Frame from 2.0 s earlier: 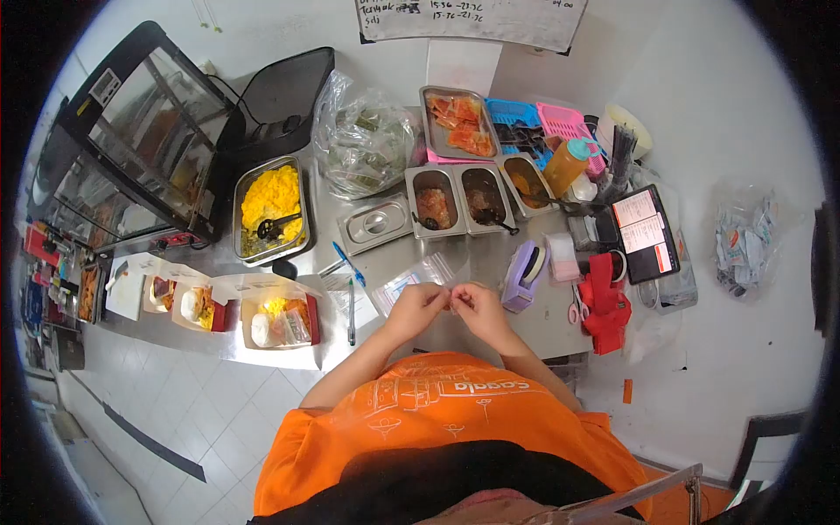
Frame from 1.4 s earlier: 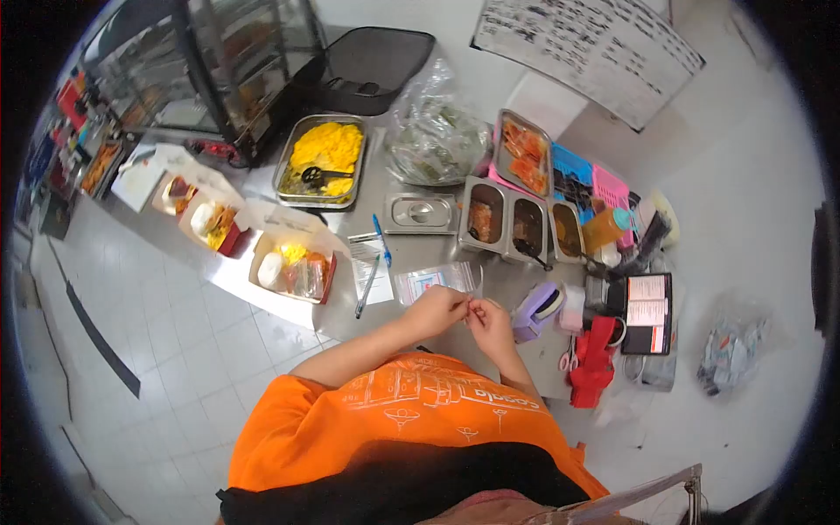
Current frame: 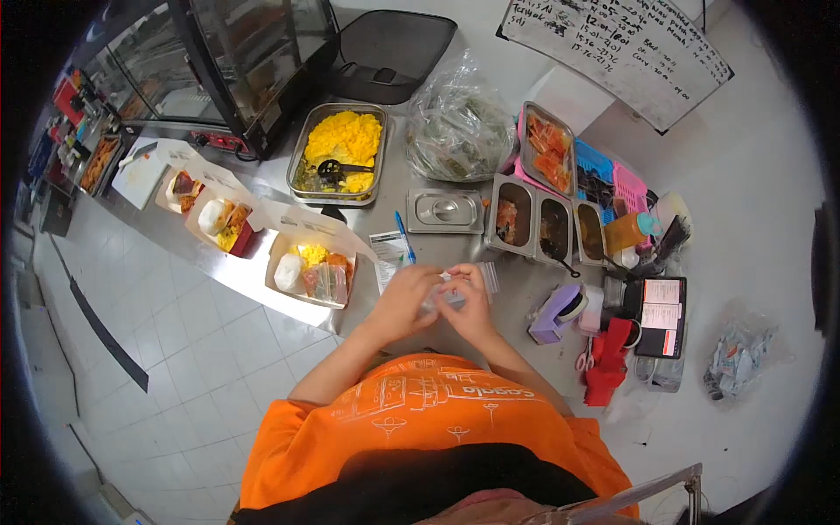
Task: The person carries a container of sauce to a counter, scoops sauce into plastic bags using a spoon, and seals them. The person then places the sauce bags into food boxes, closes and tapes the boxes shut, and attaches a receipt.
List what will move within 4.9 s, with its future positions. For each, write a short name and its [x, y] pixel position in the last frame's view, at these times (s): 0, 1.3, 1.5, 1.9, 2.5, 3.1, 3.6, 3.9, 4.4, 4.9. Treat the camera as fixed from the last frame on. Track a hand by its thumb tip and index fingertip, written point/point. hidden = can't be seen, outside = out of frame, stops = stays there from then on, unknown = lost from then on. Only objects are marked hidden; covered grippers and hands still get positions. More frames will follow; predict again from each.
small clear zip bag: [441, 289] [400, 283] [391, 289] [405, 302] [414, 280] [431, 262] [421, 260] [421, 270] [509, 325] [502, 342]
small clear zip bag with sauce: hidden hidden hidden hidden hidden [502, 185] [501, 188] [525, 171] [534, 325] [511, 349]
pack of clear zip bags: [472, 281] [472, 281] [460, 281] [455, 286] stops
left hand: [438, 311]/[440, 281] [417, 298]/[412, 263] [411, 303]/[404, 267] [424, 316]/[418, 280] [432, 297]/[422, 267] [443, 277]/[438, 251] [437, 277]/[429, 242] [443, 281]/[428, 248] [527, 332]/[527, 328] [519, 342]/[517, 347]
right hand: [442, 297]/[445, 278] [440, 224]/[438, 207] [444, 271]/[441, 257] [553, 215]/[552, 210] [516, 184]/[513, 181] [512, 192]/[509, 190] [510, 179]/[510, 179] [540, 169]/[540, 168] [538, 323]/[536, 315] [512, 348]/[515, 338]

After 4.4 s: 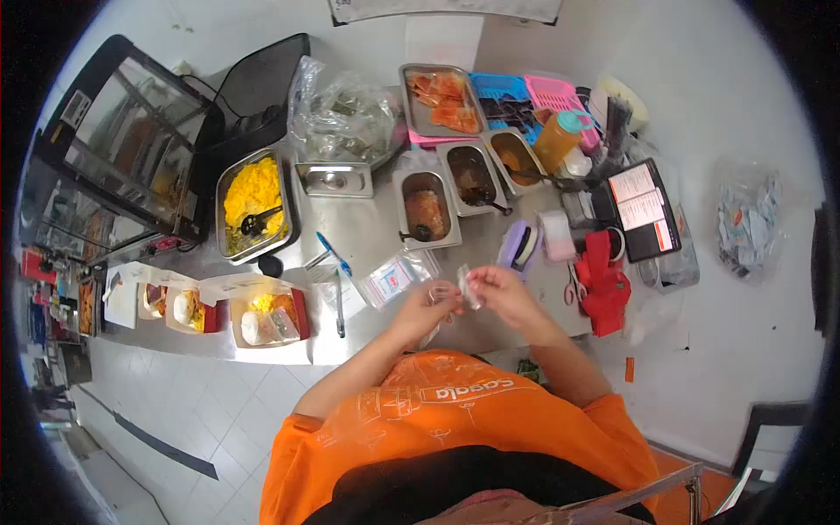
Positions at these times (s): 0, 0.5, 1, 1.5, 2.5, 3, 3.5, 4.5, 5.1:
small clear zip bag: [436, 299] [452, 315] [459, 326] [458, 313] [406, 289] [405, 286] [411, 287] [420, 284] [425, 279]
small clear zip bag with sauce: [469, 287] [471, 317] [474, 321] [475, 311] [466, 281] [472, 267] [454, 273] [456, 266] [436, 283]
left hand: [457, 299]/[458, 294] [472, 308]/[474, 313] [472, 318]/[473, 327] [467, 310]/[455, 316] [429, 306]/[423, 288] [426, 310]/[406, 263] [437, 310]/[423, 260] [447, 305]/[431, 254] [451, 296]/[423, 244]
right hand: [472, 283]/[468, 276] [471, 315]/[472, 303] [477, 323]/[479, 317] [485, 312]/[487, 303] [471, 296]/[463, 275] [479, 280]/[462, 249] [459, 282]/[448, 259] [453, 286]/[447, 253] [455, 297]/[435, 271]

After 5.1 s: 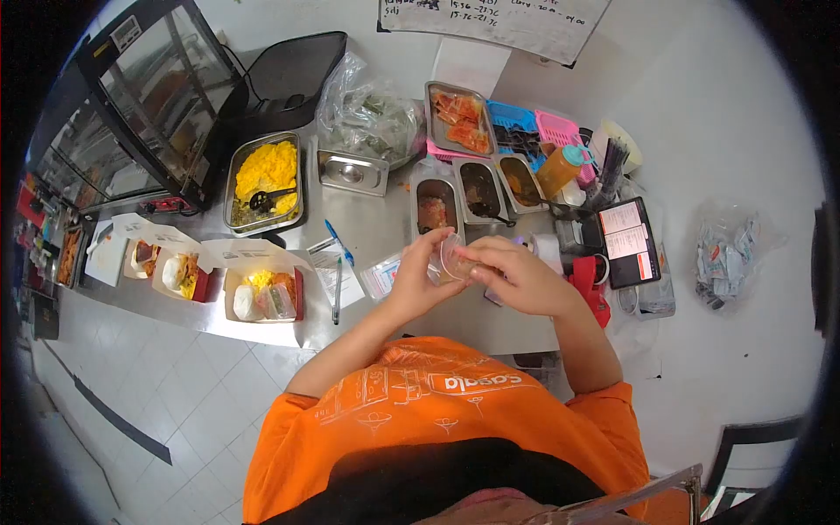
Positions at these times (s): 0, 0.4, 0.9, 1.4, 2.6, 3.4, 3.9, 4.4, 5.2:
small clear zip bag: [444, 262] [448, 260] [450, 256] [447, 261] [436, 255] [416, 265] [404, 278] [393, 275] [395, 278]
small clear zip bag with sauce: [463, 259] [477, 248] [469, 241] [469, 246] [466, 242] [480, 267] [475, 252] stops
black sauce spoon: [426, 231] [426, 231] [426, 231] [426, 231] [426, 231] [426, 231] [426, 231] [443, 215] [450, 229]
left hand: [464, 282]/[446, 231] [468, 282]/[449, 231] [467, 276]/[447, 228] [464, 280]/[443, 231] [454, 271]/[432, 220] [399, 247]/[414, 213] [415, 296]/[411, 260] [409, 292]/[401, 260] [407, 295]/[398, 265]
right hand: [476, 275]/[463, 249] [474, 256]/[475, 248] [466, 253]/[458, 237] [468, 254]/[449, 239] [459, 255]/[450, 233] [480, 266]/[487, 252] [434, 244]/[437, 223] [453, 220]/[450, 218] [457, 223]/[455, 223]

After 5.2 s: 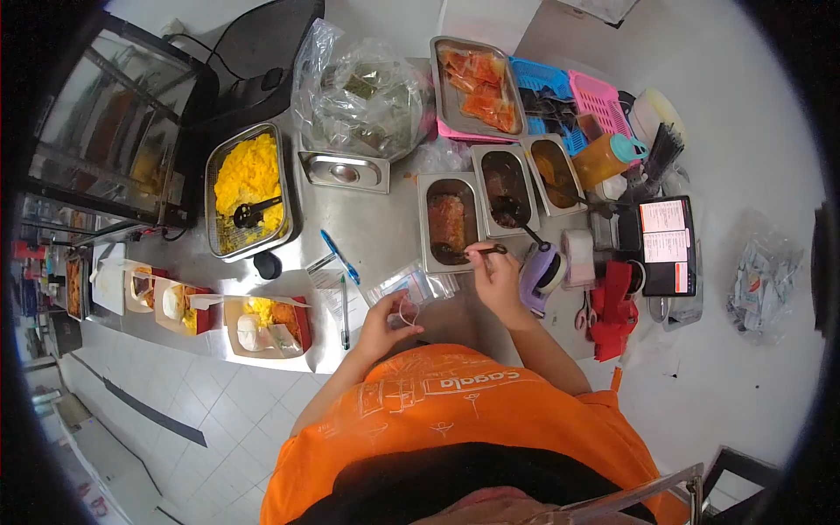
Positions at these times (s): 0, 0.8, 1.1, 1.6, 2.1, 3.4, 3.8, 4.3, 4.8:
small clear zip bag: [406, 310] [404, 309] [403, 310] [401, 306] [419, 266] [457, 232] stops
black sauce spoon: [470, 252] [474, 242] [473, 249] [482, 252] [518, 237] [531, 225] [512, 225] [529, 224] [512, 230]
left hand: [420, 330]/[408, 292] [421, 325]/[408, 288] [421, 326]/[408, 289] [420, 322]/[407, 285] [435, 282]/[419, 243] [463, 249]/[460, 205] [461, 248]/[464, 202] [461, 247]/[461, 202] [456, 254]/[454, 203]
right hand: [478, 251]/[476, 249] [495, 236]/[490, 236] [482, 247]/[478, 247] [500, 252]/[495, 248] [551, 245]/[542, 241] [568, 235]/[558, 229] [549, 233]/[541, 230] [563, 234]/[555, 229] [547, 235]/[538, 233]

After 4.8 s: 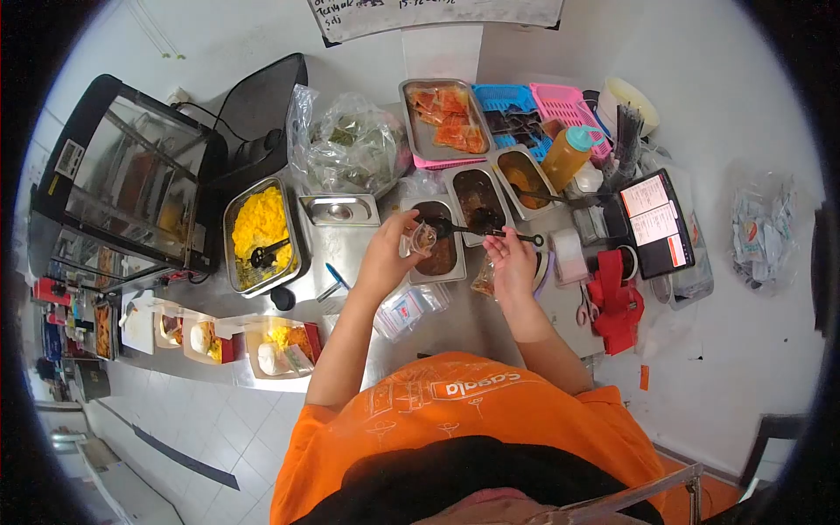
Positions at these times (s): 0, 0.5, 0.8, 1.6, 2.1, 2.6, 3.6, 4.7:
small clear zip bag: [420, 239] [424, 239] [424, 235] [415, 238] [414, 235] [412, 261] [365, 346] [204, 373]
black sauce spoon: [479, 232] [485, 226] [489, 218] [489, 229] [451, 258] hidden hidden [432, 266]
left hand: [427, 258]/[416, 214] [434, 256]/[419, 215] [435, 251]/[415, 215] [421, 251]/[407, 216] [426, 242]/[395, 222] [418, 290]/[375, 254] [329, 379]/[323, 382] [183, 380]/[187, 380]
right hand: [512, 231]/[505, 231] [525, 228]/[518, 226] [532, 224]/[523, 221] [510, 234]/[506, 227] [473, 267]/[462, 246] [428, 286]/[426, 278] [373, 355]/[375, 349] [477, 363]/[474, 339]

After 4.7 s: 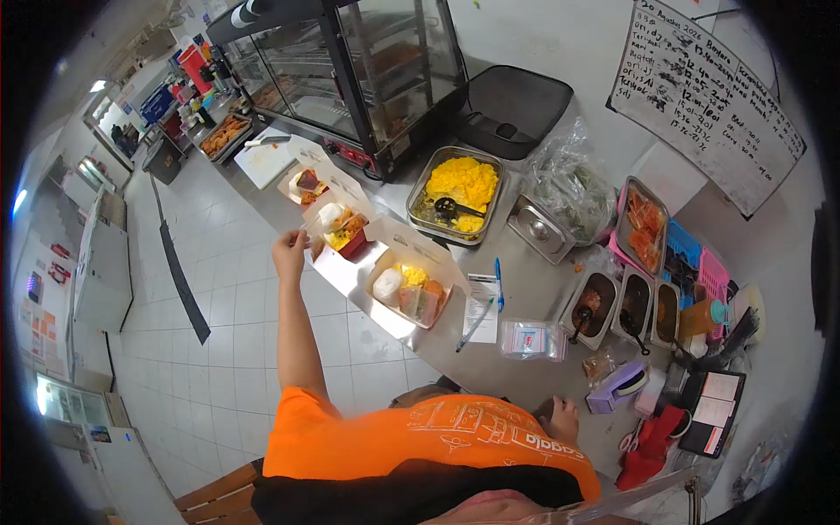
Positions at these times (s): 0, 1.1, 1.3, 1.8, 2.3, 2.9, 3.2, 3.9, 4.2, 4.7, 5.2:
small clear zip bag: [315, 244] [338, 243] [387, 255] [515, 302] [509, 297] stops
small clear zip bag with sauce: [598, 365] [598, 365] [598, 365] [595, 365] [597, 365] [569, 374] [537, 360] [546, 341] [546, 346] [547, 341] [548, 338]
black sauce spoon: [580, 323] [580, 323] [580, 323] [580, 323] [580, 323] [580, 323] [580, 323] [597, 329] [593, 313] [598, 330] [596, 334]
left hand: [303, 231]/[303, 234] [323, 236]/[328, 237] [379, 250]/[384, 253] [528, 302]/[525, 292] [572, 407]/[592, 380] [571, 390]/[576, 364] [549, 377]/[551, 351] [552, 349]/[564, 323] stops
right hand: [544, 419]/[557, 399] [545, 426]/[559, 411] [557, 416]/[563, 411] [614, 357]/[615, 354] [606, 368]/[607, 367] [583, 376]/[592, 360] [588, 352]/[595, 330] [608, 328]/[607, 320] [605, 321]/[605, 309] [608, 323]/[608, 320] [607, 328]/[607, 326]

